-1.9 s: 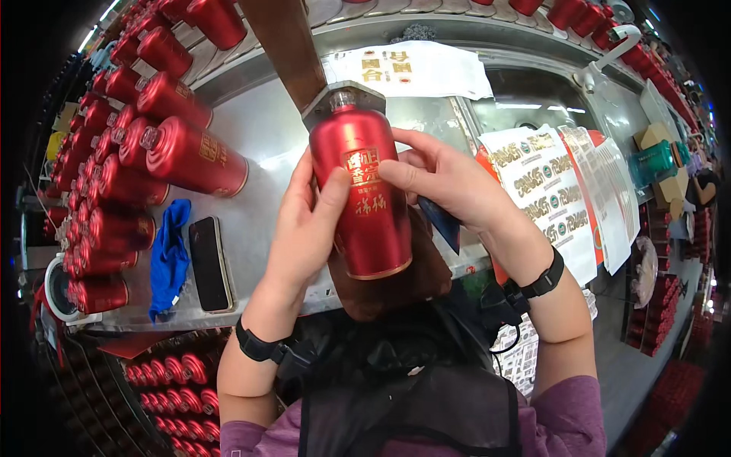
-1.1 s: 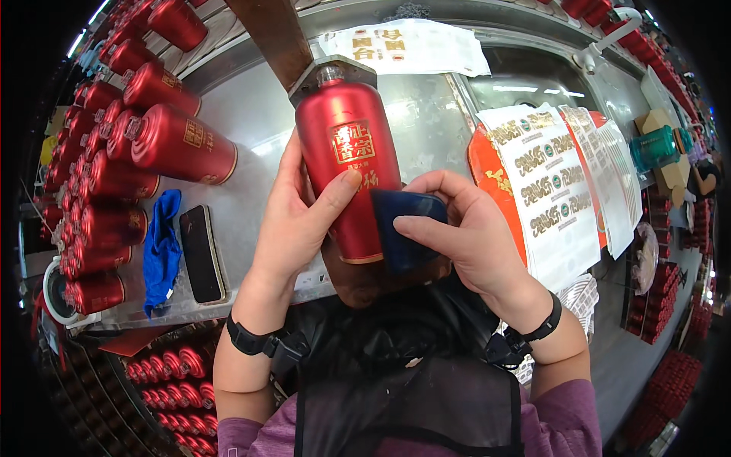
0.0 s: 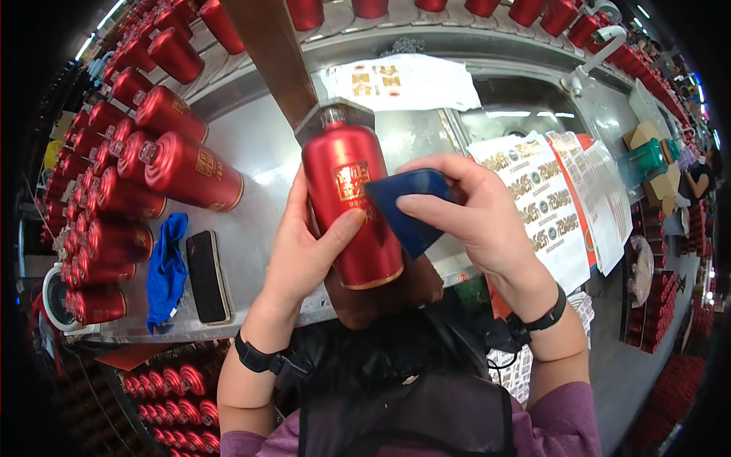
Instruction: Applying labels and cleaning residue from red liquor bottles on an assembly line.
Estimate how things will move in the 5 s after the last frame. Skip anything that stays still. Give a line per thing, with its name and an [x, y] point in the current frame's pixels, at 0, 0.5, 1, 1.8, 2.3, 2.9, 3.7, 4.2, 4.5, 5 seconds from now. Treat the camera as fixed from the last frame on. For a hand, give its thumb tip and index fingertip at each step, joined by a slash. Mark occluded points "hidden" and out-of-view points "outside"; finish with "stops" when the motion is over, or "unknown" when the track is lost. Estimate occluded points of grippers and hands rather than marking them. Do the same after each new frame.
red liquor bottle: [352, 202] [358, 209] [355, 204] [376, 195] [150, 103] [205, 75] [213, 95] [218, 94] [203, 90] [203, 90]
red liquor bottle: [194, 173] [194, 173] [194, 173] [194, 173] [194, 173] [194, 173] [194, 173] [194, 173] [194, 173] [192, 156]
blue plastic scraper: [410, 208] [343, 176] [368, 141] [371, 267] [625, 161] [609, 222] [573, 191] [574, 189] [579, 169] outside
left hand: [359, 211]/[326, 153] [364, 219]/[322, 157] [286, 170]/[314, 153] [358, 110]/[371, 134] unknown
right hand: [404, 206]/[395, 179] [344, 192]/[331, 171] [361, 220]/[352, 210] [379, 277]/[354, 268] [607, 167]/[623, 137] [600, 227]/[608, 208] [564, 196]/[568, 176] [573, 184]/[568, 178] [576, 166]/[573, 143] outside

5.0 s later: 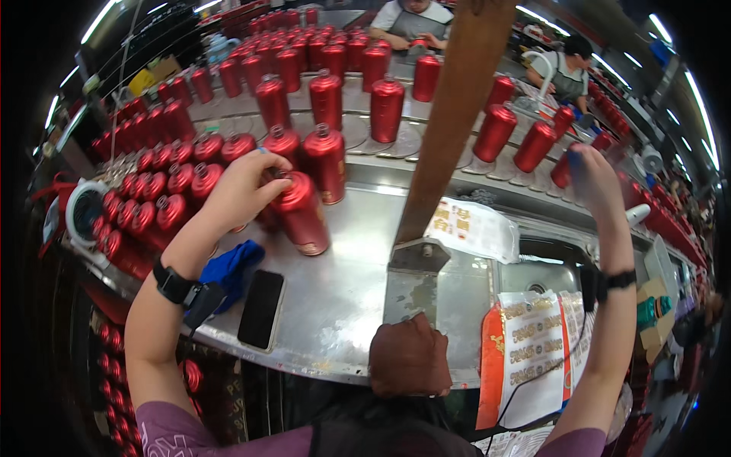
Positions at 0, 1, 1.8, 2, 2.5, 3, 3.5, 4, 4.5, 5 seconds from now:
red liquor bottle: [298, 211] [296, 187] stops
red liquor bottle: hidden [503, 146] [403, 318] [409, 318] [523, 182] [530, 153] [514, 139] [514, 139] hidden hidden
red liquor bottle: hidden hidden [474, 129] [474, 129] [474, 129] [474, 129] [472, 123] [491, 239] [413, 318] [410, 313]
blue plastic scraper: [576, 167] [533, 174] [455, 346] [457, 347] [550, 216] [532, 163] [464, 138] [543, 282] [465, 335] [473, 256]
left hand: [288, 184]/[286, 170] [273, 184]/[273, 149] [410, 312]/[406, 294] [411, 317]/[408, 295] [364, 329]/[361, 288] [288, 330]/[290, 313] [297, 322]/[302, 301] [444, 333]/[408, 219] [428, 336]/[400, 274] [418, 329]/[391, 268]
right hand: [583, 147]/[570, 149] [501, 136]/[522, 115] [422, 309]/[422, 275] [425, 309]/[426, 275] [531, 176]/[548, 158] [524, 138]/[555, 137] [450, 120]/[478, 98] [485, 244]/[496, 178] [421, 302]/[419, 281] [456, 234]/[473, 229]

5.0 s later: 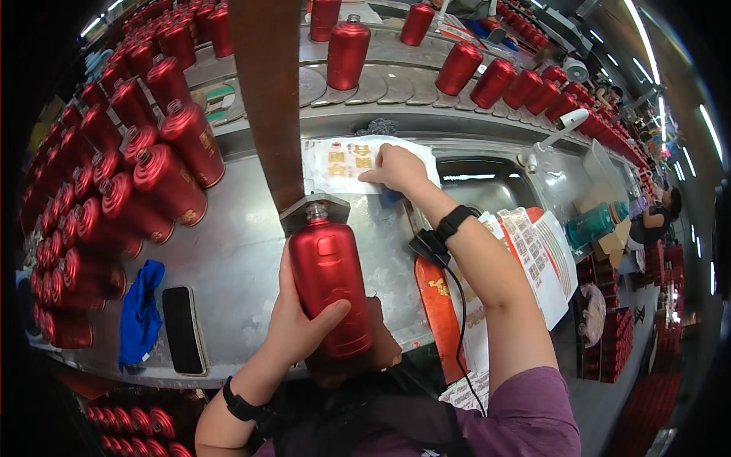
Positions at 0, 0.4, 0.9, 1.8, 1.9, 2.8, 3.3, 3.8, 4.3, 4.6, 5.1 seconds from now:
red liquor bottle: [330, 283] [328, 284] [328, 285] [336, 282] [334, 284] [333, 281] [333, 281] [332, 283] [328, 281] [331, 284] [311, 280]
blue plastic scraper: [391, 194] [417, 171] [410, 157] [481, 217] [475, 251] [390, 278] [389, 276] [389, 279] [382, 289] [386, 288] hidden
gold character label: [363, 158] [368, 154] [378, 146] [414, 199] [364, 250] [274, 305] [282, 298] [283, 303] [327, 274] [351, 288] [326, 284]
left hand: [343, 302]/[292, 240] [341, 310]/[291, 246] [347, 320]/[285, 251] [342, 310]/[291, 248] [327, 304]/[288, 250] [351, 300]/[283, 236] [346, 297]/[285, 235] [344, 299]/[286, 238] [337, 297]/[283, 236] [331, 300]/[284, 237] [290, 279]/[272, 232]
right hand: [364, 175]/[384, 164] [390, 158]/[401, 138] [393, 129]/[397, 129] [456, 182]/[456, 176] [443, 214]/[441, 209] [341, 246]/[343, 235] [338, 244]/[340, 237] [338, 247]/[340, 239] [334, 250]/[334, 238] [337, 250]/[337, 217] unknown

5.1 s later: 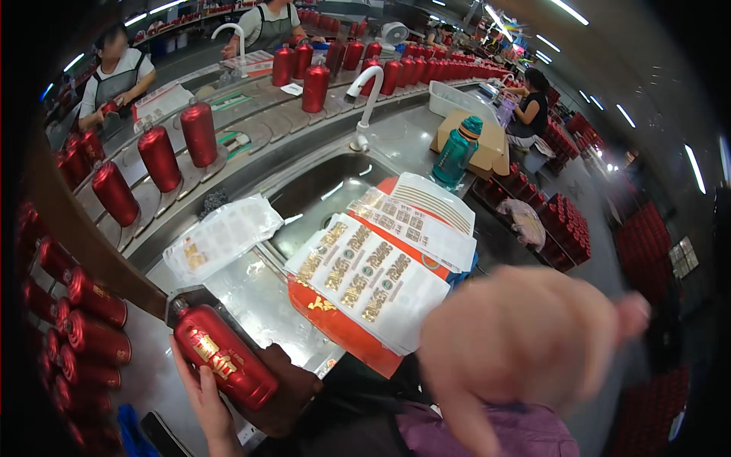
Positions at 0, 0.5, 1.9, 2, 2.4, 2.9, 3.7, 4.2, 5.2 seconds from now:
blue plastic scraper: hidden hidden [309, 371] [308, 372] [302, 367] [303, 367] [298, 354] [301, 363] [276, 304]
gold character label: [214, 353] [224, 347] stops
left hand: [204, 361]/[177, 332] [214, 362]/[179, 330] [235, 360]/[193, 326] [235, 360]/[192, 325] [236, 359]/[194, 325] [238, 363]/[195, 325] [215, 354]/[196, 327] [227, 357]/[195, 326] [236, 365]/[194, 330]
right hand: [633, 313]/[552, 400] outside [255, 364]/[238, 317] [252, 363]/[238, 317] [242, 357]/[234, 318] [243, 358]/[234, 316] [243, 349]/[235, 311] [248, 356]/[230, 316] [270, 307]/[268, 291]

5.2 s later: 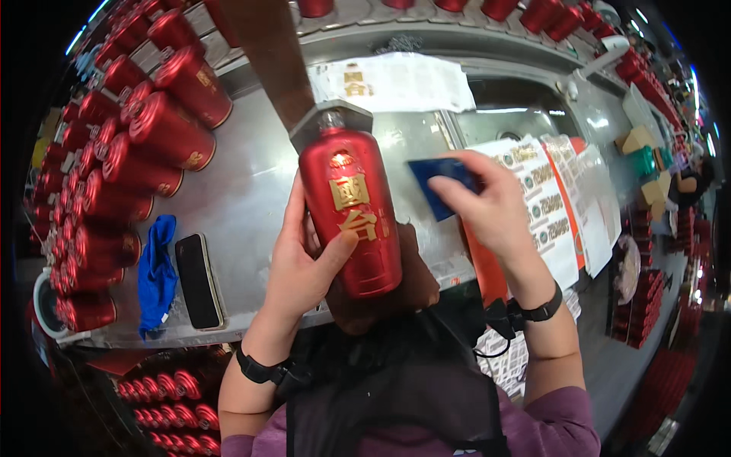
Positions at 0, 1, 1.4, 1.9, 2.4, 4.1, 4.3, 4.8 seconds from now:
red liquor bottle: [351, 209] [350, 209] [352, 210] [348, 218] [355, 212] [355, 205] [366, 204] [357, 207]
blue plastic scraper: [441, 185] [440, 169] [371, 113] [361, 90] [359, 159] [397, 167] [379, 288] [374, 143]
gold character label: [352, 200] [355, 206] [356, 207] [353, 215] [362, 207] [364, 191] [376, 190] [374, 191]
left hand: [354, 231]/[312, 166] [339, 146]/[320, 127] [298, 177]/[301, 147] [380, 312]/[301, 206] [381, 288]/[298, 199] [382, 283]/[306, 191] [387, 280]/[314, 187] [388, 285]/[315, 190]
right hand: [435, 184]/[436, 165] [444, 167]/[438, 139] [363, 123]/[358, 112] [364, 109]/[342, 86] [370, 199]/[343, 183] [399, 247]/[374, 238] [404, 283]/[378, 279] [381, 195]/[357, 185]

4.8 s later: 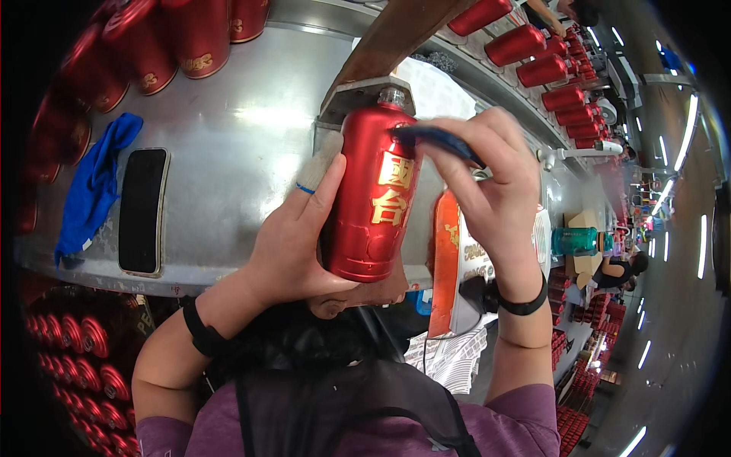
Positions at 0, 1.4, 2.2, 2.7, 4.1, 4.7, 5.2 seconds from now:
red liquor bottle: [371, 189] [370, 190] [350, 163] [368, 192] [374, 190] stops
blue plastic scraper: [436, 142] [458, 181] [500, 289] [508, 317] hidden [454, 382] [431, 319]
gold character label: [394, 181] [387, 180] [366, 162] [393, 183] stops
ornate gold strip label: hidden hidden [479, 267] [479, 267] [512, 304] [362, 328] [352, 253]
left hand: [364, 273]/[343, 156] [354, 272]/[336, 152] [340, 249]/[287, 148] [321, 272]/[296, 152] [242, 226]/[250, 179] [328, 345]/[335, 320] [324, 251]/[316, 244]
right hand: [416, 188]/[405, 169] [421, 204]/[416, 187] [338, 274]/[334, 256] [520, 291]/[505, 293] [514, 321]/[519, 316] [427, 339]/[426, 330] [418, 264]/[413, 258]

